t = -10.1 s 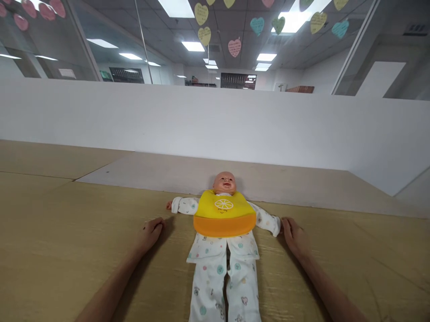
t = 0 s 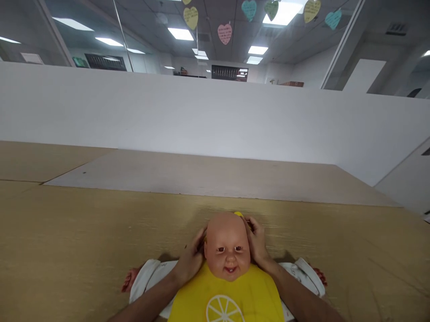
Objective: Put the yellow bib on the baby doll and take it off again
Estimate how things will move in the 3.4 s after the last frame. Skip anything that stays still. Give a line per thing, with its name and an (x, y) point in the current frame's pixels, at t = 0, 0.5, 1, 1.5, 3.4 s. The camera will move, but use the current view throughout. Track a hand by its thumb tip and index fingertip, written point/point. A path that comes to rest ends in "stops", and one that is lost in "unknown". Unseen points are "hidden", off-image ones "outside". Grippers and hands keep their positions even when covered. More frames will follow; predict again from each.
yellow bib with orange pocket: (225, 309) (223, 302) (223, 301) (226, 300) (360, 250)
baby doll in white pajamas: (227, 276) (227, 268) (228, 268) (242, 298) (242, 298)
left hand: (210, 244)/(214, 225) (202, 245)/(209, 227) (203, 245)/(209, 228) (199, 227)/(198, 211) (191, 229)/(192, 213)
right hand: (241, 218)/(238, 222) (243, 219)/(240, 225) (242, 218)/(239, 225) (249, 210)/(247, 206) (338, 207)/(346, 211)

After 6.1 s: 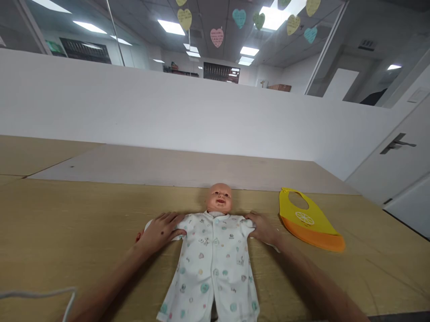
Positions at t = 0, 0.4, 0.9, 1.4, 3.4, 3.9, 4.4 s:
baby doll in white pajamas: (215, 259) (213, 240) (214, 222) (213, 208) (211, 203) stops
left hand: (186, 230)/(186, 218) (188, 213)/(186, 205) (189, 203)/(185, 197) (187, 190)/(187, 188) (186, 243)/(180, 252) (183, 220)/(173, 230) (187, 221)/(174, 229)
right hand: (248, 233)/(244, 224) (243, 215)/(238, 206) (239, 201)/(234, 193) (234, 190)/(232, 186) (233, 223)/(229, 208) (251, 210)/(241, 203) (322, 214)/(325, 215)

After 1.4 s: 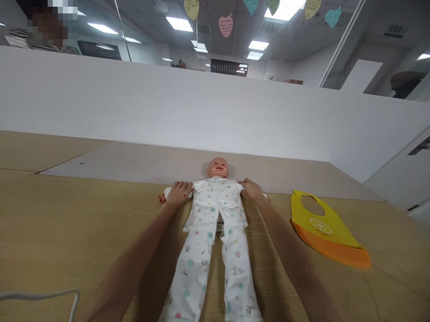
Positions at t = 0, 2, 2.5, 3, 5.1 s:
yellow bib with orange pocket: (324, 229) (324, 229) (324, 229) (320, 226) (229, 191)
left hand: (192, 190)/(192, 187) (190, 248)/(184, 257) (187, 222)/(177, 232) (191, 223)/(178, 231) (200, 169)/(211, 180)
right hand: (242, 191)/(239, 186) (240, 227)/(236, 211) (260, 213)/(249, 206) (341, 222)/(344, 223) (257, 164)/(256, 163)

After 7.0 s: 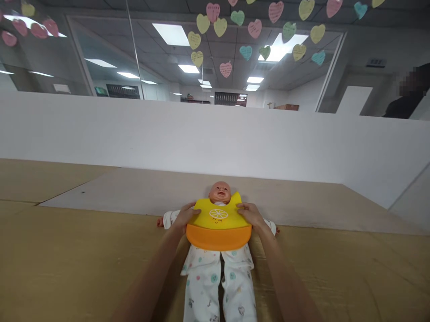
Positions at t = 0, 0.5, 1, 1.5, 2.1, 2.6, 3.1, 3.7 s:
left hand: (204, 211)/(202, 204) (199, 211)/(199, 206) (199, 212)/(198, 207) (200, 212)/(199, 208) (200, 206)/(199, 201) (207, 196)/(206, 198) (208, 194)/(206, 196) (209, 195)/(209, 193)

